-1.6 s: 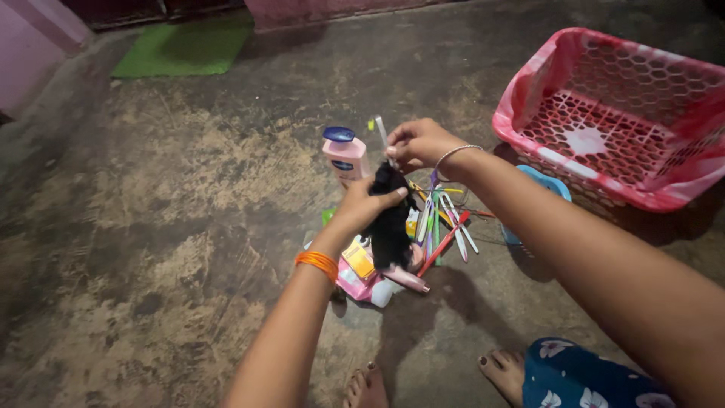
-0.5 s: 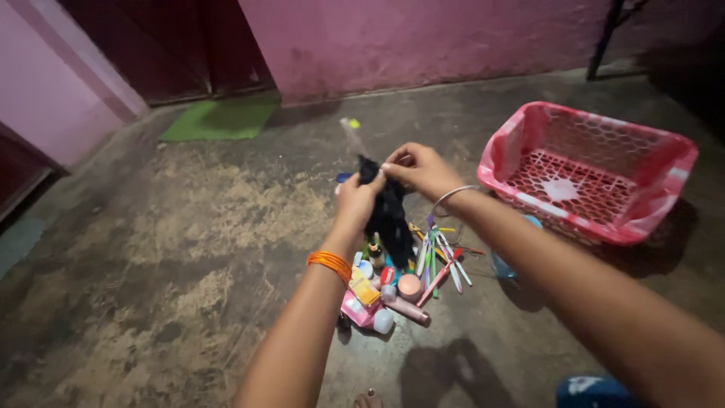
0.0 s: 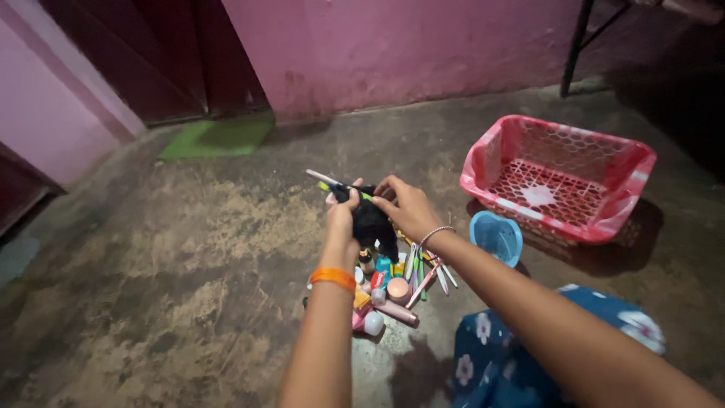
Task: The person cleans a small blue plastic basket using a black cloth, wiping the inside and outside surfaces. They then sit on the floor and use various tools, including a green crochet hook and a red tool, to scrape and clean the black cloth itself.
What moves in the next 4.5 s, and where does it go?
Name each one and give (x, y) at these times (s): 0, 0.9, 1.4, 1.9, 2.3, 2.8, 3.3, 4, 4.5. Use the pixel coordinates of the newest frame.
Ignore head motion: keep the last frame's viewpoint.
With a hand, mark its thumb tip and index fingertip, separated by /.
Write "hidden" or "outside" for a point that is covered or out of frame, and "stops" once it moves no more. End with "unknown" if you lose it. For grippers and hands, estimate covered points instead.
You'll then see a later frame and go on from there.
black cloth: (372, 221) (405, 329) (401, 351) (398, 365) (383, 368) (378, 370) (387, 372) (386, 375) (388, 384)
green-handled metal tongue cleaner: (338, 186) (376, 292) (385, 325) (384, 334) (384, 353) (394, 360) (424, 360) (382, 357) (392, 368)
left hand: (356, 188)/(355, 178) (398, 313)/(403, 310) (391, 330)/(402, 337) (390, 339)/(397, 343) (374, 344)/(380, 348) (363, 347)/(369, 350) (374, 348)/(384, 348) (375, 349)/(382, 351) (351, 360)/(370, 359)
right hand: (374, 201)/(379, 194) (405, 312)/(406, 305) (412, 346)/(413, 339) (408, 358)/(408, 351) (411, 363)/(409, 358) (427, 360)/(427, 357) (448, 336)/(434, 349) (403, 378)/(402, 367) (425, 373)/(410, 368)

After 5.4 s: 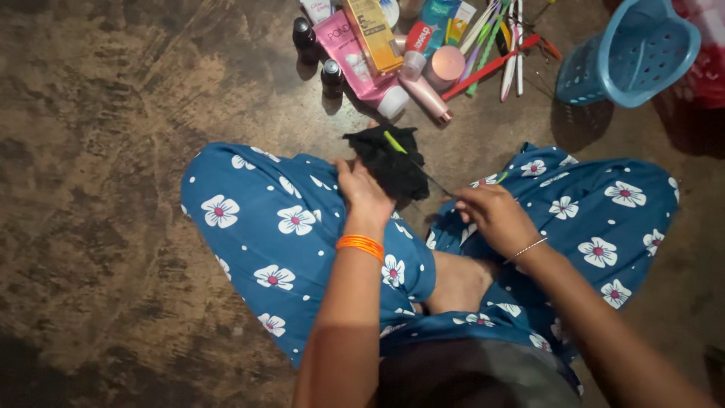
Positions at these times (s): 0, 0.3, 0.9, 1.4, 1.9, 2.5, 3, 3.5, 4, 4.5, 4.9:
black cloth: (393, 162) (405, 170) (399, 173) (401, 178) (401, 180) (417, 189) (419, 187) (435, 201) (462, 193) (447, 187) (444, 187)
green-handled metal tongue cleaner: (431, 179) (433, 183) (429, 192) (432, 192) (419, 180) (427, 181) (444, 174) (433, 152) (477, 105) (618, 104) (593, 104)
left hand: (337, 154)/(372, 136) (387, 156)/(388, 137) (375, 155)/(382, 143) (380, 154)/(383, 140) (386, 160)/(394, 148) (414, 159)/(421, 156) (412, 159)/(416, 149) (440, 170)/(439, 165) (473, 183)/(463, 171) (457, 169)/(451, 160) (451, 164)/(445, 156)
right hand: (466, 205)/(454, 196) (465, 205)/(451, 193) (454, 213)/(443, 202) (462, 213)/(450, 202) (444, 201)/(431, 189) (456, 193)/(460, 194) (475, 185)/(476, 188) (468, 168)/(477, 150) (480, 133)/(473, 137) (649, 90)/(631, 90) (638, 97)/(625, 90)

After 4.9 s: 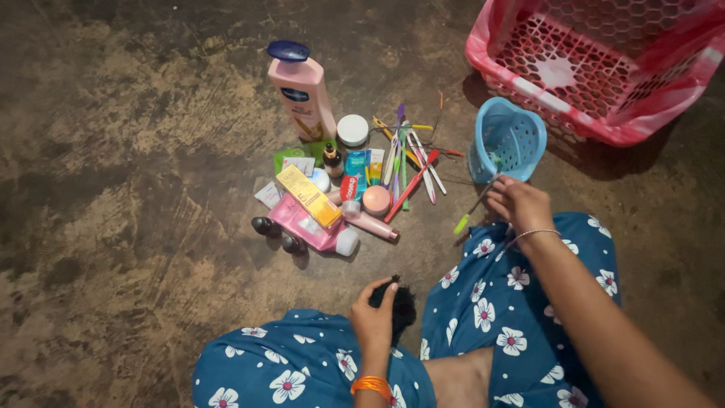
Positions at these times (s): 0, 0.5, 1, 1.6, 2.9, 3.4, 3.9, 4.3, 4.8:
black cloth: (397, 306) (394, 306) (390, 306) (377, 305) (387, 312) (378, 301) (381, 305) (365, 300) (377, 307)
green-handled metal tongue cleaner: (485, 194) (483, 191) (530, 208) stops
small blue plastic basket: (506, 142) (509, 142) (532, 158) (527, 162) stops
plain copper tongue cleaner: (439, 111) (439, 111) (439, 111) (439, 111) (347, 281) (379, 297) (381, 274) (367, 280) (352, 301)
left hand: (394, 285)/(388, 279) (386, 284)/(380, 278) (372, 280)/(370, 276) (343, 290)/(351, 279) (355, 289)/(379, 282) (354, 305)/(372, 284) (375, 302)/(366, 286) (330, 301)/(347, 302) (351, 303)/(368, 293)
right hand: (509, 181)/(500, 177) (533, 175)/(531, 165) (555, 177)/(569, 165) (439, 207)/(432, 191) (407, 303)/(391, 289) (413, 302)/(394, 287) (425, 293)/(416, 281) (419, 302)/(407, 286) (386, 303)/(383, 293)

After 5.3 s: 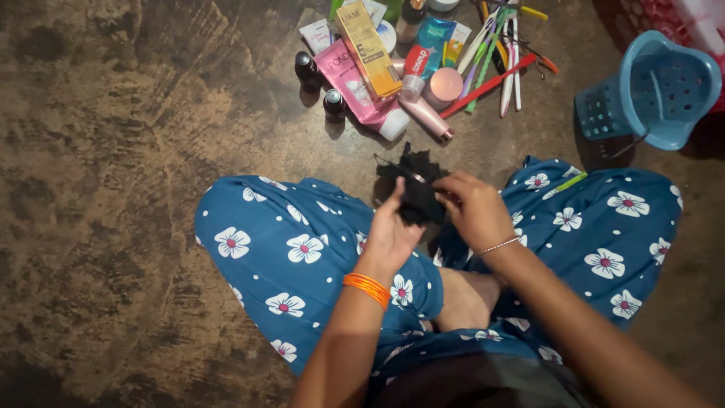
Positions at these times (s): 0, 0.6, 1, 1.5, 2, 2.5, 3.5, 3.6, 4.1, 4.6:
black cloth: (413, 190) (411, 199) (410, 194) (382, 184) (385, 185) (403, 175) (386, 171) (403, 178) (399, 171) (404, 174)
plain copper tongue cleaner: (415, 176) (417, 184) (426, 212) (418, 207) (414, 203) (424, 187) (413, 202) (424, 208) (425, 196) (432, 202)
left hand: (401, 183)/(419, 178) (413, 189)/(418, 177) (386, 186)/(395, 174) (360, 175)/(373, 166) (376, 174)/(385, 168) (390, 188)/(404, 181) (378, 175)/(389, 169) (396, 178)/(407, 175) stops
right hand: (442, 201)/(437, 186) (447, 210)/(437, 200) (484, 210)/(463, 210) (440, 221)/(439, 215) (443, 223)/(443, 211) (440, 204)/(446, 196) (443, 222)/(436, 210) (445, 217)/(436, 205) (447, 213)/(447, 206) (449, 211)/(458, 203)

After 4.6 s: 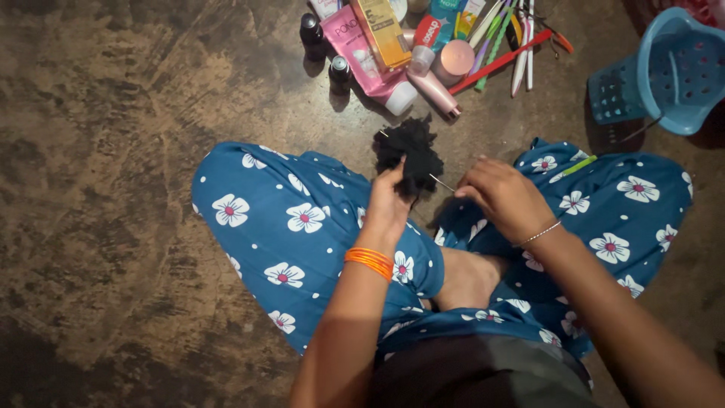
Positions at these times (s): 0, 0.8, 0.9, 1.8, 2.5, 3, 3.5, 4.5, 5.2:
black cloth: (410, 155) (415, 158) (411, 157) (419, 159) (429, 169) (453, 184) (453, 188) (422, 166) (416, 166)
plain copper tongue cleaner: (441, 182) (434, 175) (430, 173) (440, 168) (425, 197) (468, 115) (492, 144) (687, 119) (634, 126)
left hand: (401, 162)/(410, 154) (402, 170)/(413, 162) (398, 168)/(411, 163) (415, 171)/(422, 168) (409, 174)/(423, 168) (431, 185)/(445, 183) (451, 194)/(445, 197) (416, 156)/(418, 165) (409, 158)/(405, 160)
right hand: (456, 194)/(466, 186) (456, 184)/(462, 181) (447, 184)/(453, 183) (450, 167)/(454, 168) (469, 155)/(465, 148) (525, 97)/(524, 95) (481, 124)/(475, 113) outside/(713, 101) (668, 134)/(654, 124)

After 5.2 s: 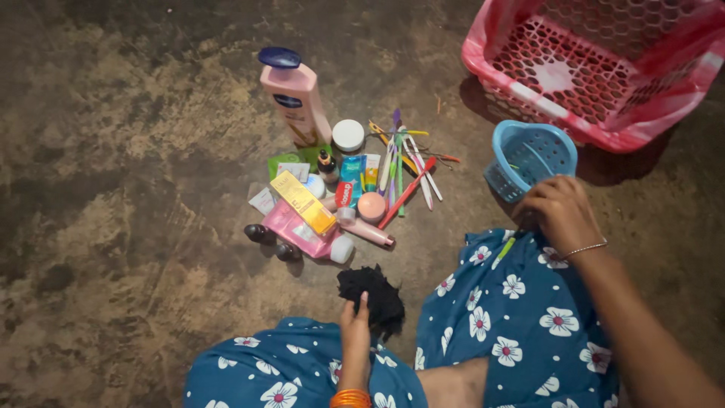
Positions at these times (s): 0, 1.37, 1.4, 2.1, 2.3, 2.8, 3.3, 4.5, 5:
black cloth: (374, 298) (371, 304) (372, 304) (366, 303) (365, 300) (364, 301) (323, 312) (336, 349) (357, 351)
plain copper tongue cleaner: (512, 215) hidden hidden hidden (475, 199) stops
yellow-handled metal tongue cleaner: (406, 131) (406, 131) (406, 131) (390, 142) (389, 137) (426, 182) (389, 242) (332, 307) (336, 317)
red toothbrush: (407, 193) (407, 209) (407, 212) (416, 262) stops
slim pale pink tube: (368, 232) (368, 232) (368, 232) (359, 247) stops
white and pink toothbrush: (423, 180) (434, 197) (435, 200) (423, 259) stops
white toothbrush: (427, 171) (419, 158) (420, 158) (429, 243) stops
purple toothbrush: (394, 155) (394, 155) (394, 155) (403, 200) stops
green toothbrush: (400, 184) (400, 184) (400, 184) (394, 235) stops
white and green toothbrush: (386, 164) (386, 164) (386, 164) (401, 201) stops
left hand: (363, 295)/(365, 295) (363, 301)/(367, 310) (363, 301)/(367, 312) (350, 297)/(355, 300) (343, 295)/(357, 293) (355, 298)/(342, 299) (283, 317)/(305, 302) (330, 330)/(331, 318) (348, 339)/(350, 320)
right hand: (534, 216)/(520, 213) (419, 173)/(422, 165) (421, 177)/(424, 169) (415, 201)/(428, 180) (402, 176)/(409, 156) (435, 169)/(440, 171) (422, 268)/(425, 264) (350, 353)/(350, 331) (367, 344)/(365, 332)

